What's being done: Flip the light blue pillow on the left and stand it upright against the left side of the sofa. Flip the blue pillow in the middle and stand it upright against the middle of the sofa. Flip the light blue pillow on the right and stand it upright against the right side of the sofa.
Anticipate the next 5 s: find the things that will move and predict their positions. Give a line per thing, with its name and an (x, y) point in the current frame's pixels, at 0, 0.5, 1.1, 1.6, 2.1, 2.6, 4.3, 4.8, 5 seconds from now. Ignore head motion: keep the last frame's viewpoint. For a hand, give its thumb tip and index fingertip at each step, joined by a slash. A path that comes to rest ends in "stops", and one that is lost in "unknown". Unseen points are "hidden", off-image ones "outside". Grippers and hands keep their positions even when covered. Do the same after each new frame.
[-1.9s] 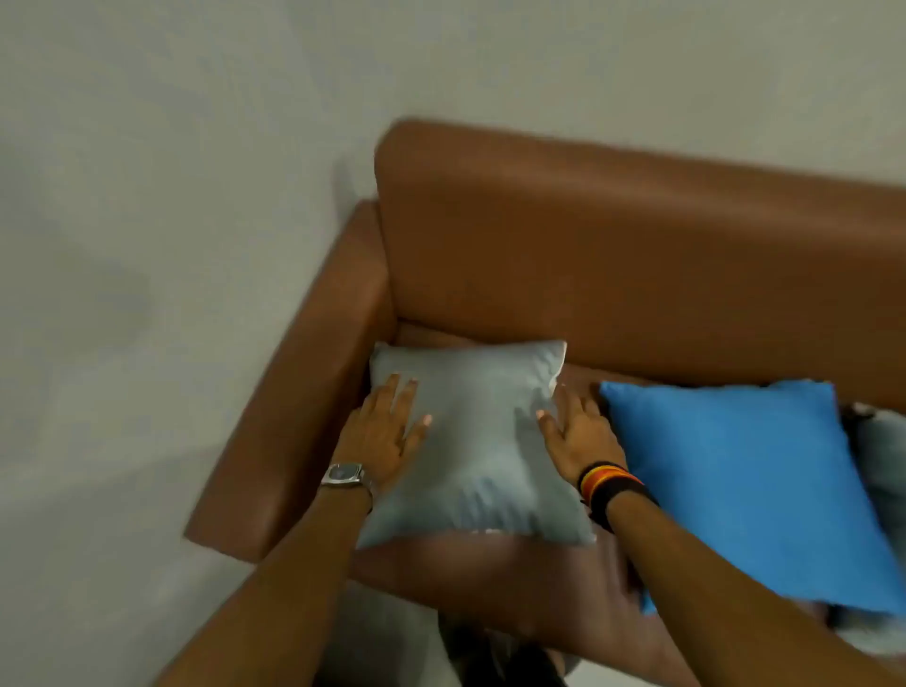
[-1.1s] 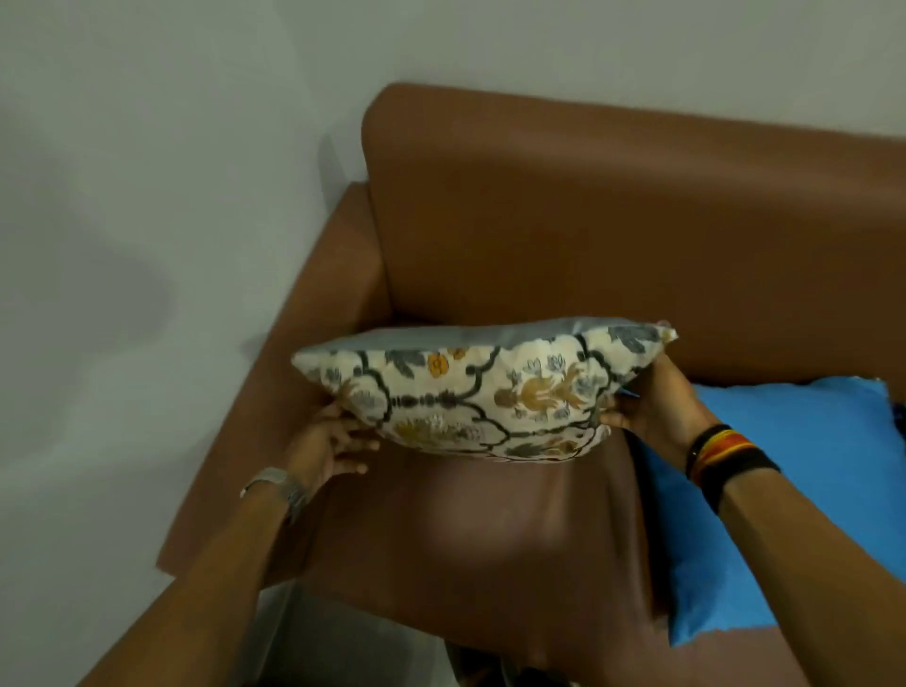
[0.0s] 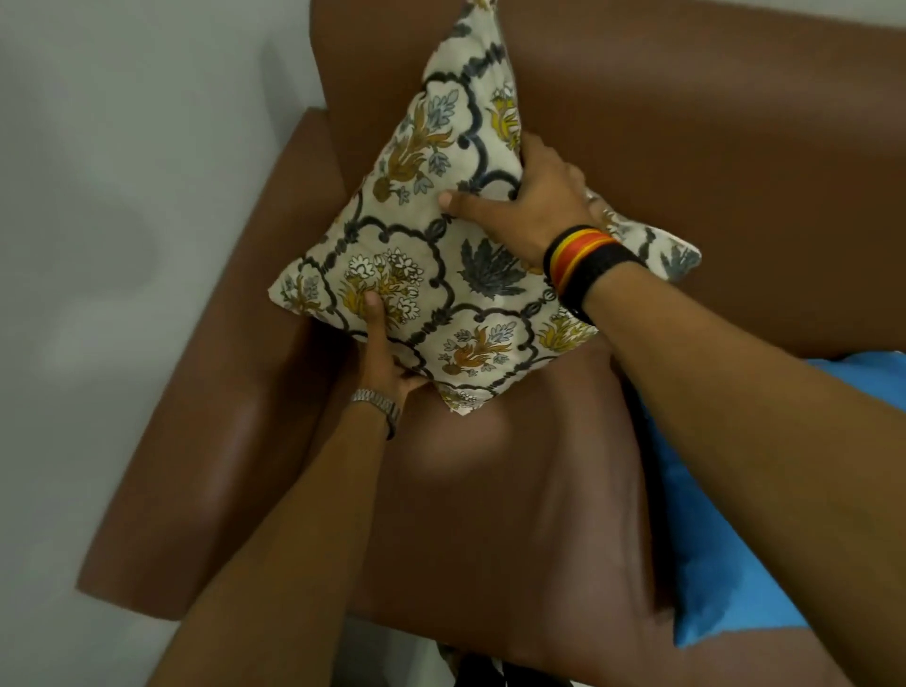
cream floral pillow with light blue back: (453, 248) (434, 258) stops
blue pillow with fan pattern: (764, 524) (764, 524) (858, 525) outside outside (904, 305) (822, 314) stops
left hand: (381, 286)/(397, 315) (598, 469)/(592, 489) (686, 516)/(689, 504) outside/(800, 449) (828, 359)/(761, 366) (819, 323)/(723, 327) outside unknown
right hand: (434, 187)/(498, 144) (800, 386)/(834, 334) outside outside outside outside outside outside unknown

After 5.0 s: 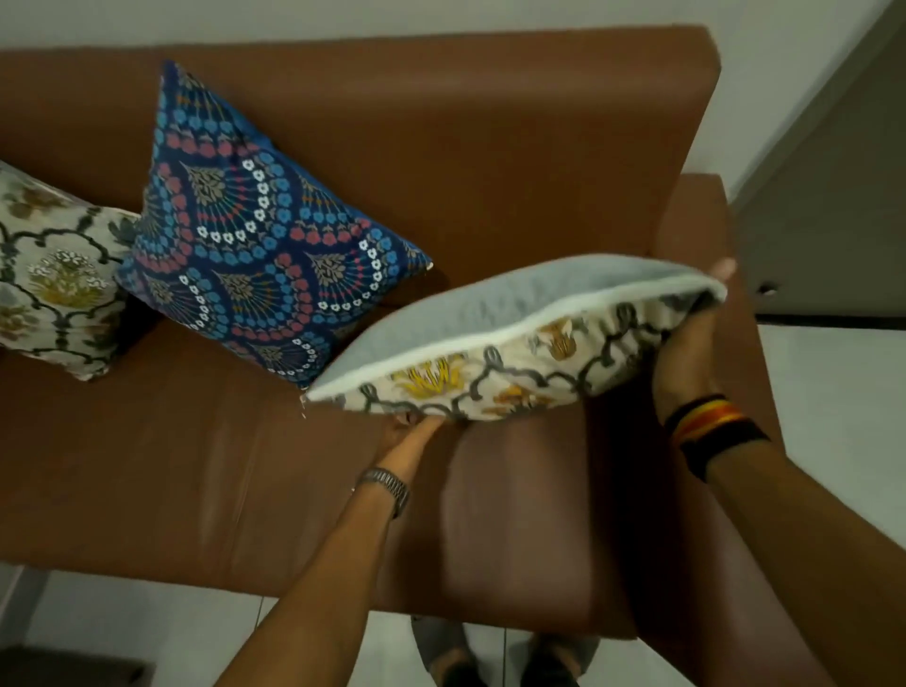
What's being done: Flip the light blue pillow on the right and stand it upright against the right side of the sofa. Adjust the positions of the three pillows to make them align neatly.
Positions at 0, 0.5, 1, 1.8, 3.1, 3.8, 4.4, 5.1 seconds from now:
blue pillow with fan pattern: (255, 238) (255, 238) (255, 238) (255, 238) (255, 238) (239, 239) (261, 226) (311, 238)
cream floral pillow with light blue back: (521, 340) (541, 238) (575, 232) (549, 244) (564, 256) stops
left hand: (458, 411)/(451, 427) (417, 311)/(474, 326) (458, 268)/(502, 289) (381, 326)/(408, 352) (170, 337)/(250, 372) (136, 279)/(194, 288) (144, 254)/(194, 269) unknown

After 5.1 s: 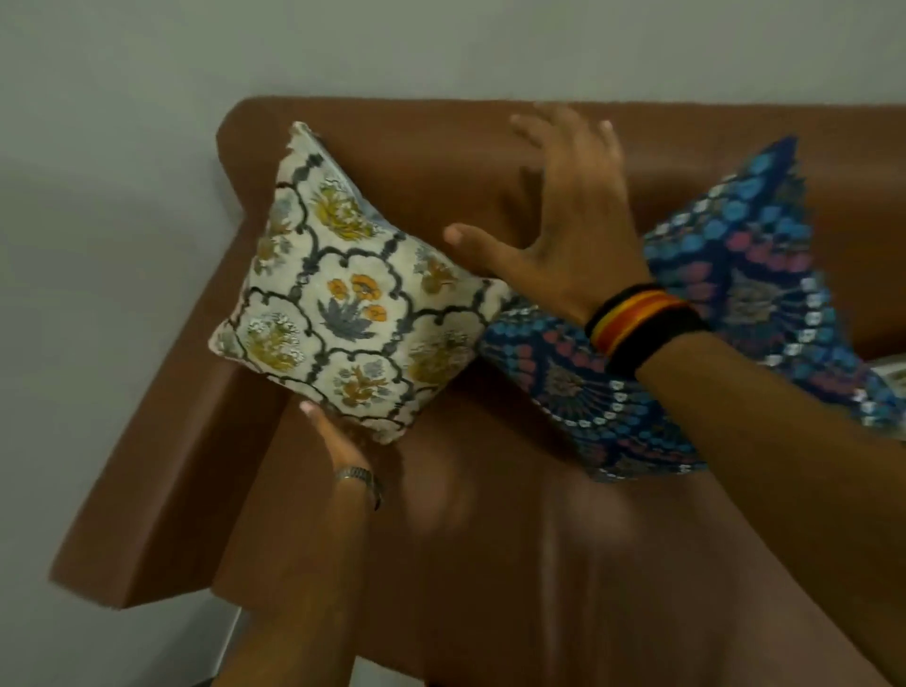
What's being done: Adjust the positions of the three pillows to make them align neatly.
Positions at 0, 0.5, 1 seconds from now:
cream floral pillow with light blue back: (351, 297) (338, 277) (335, 276)
right hand: (455, 216)/(526, 130) (311, 279)/(401, 246) (321, 285)/(402, 244)

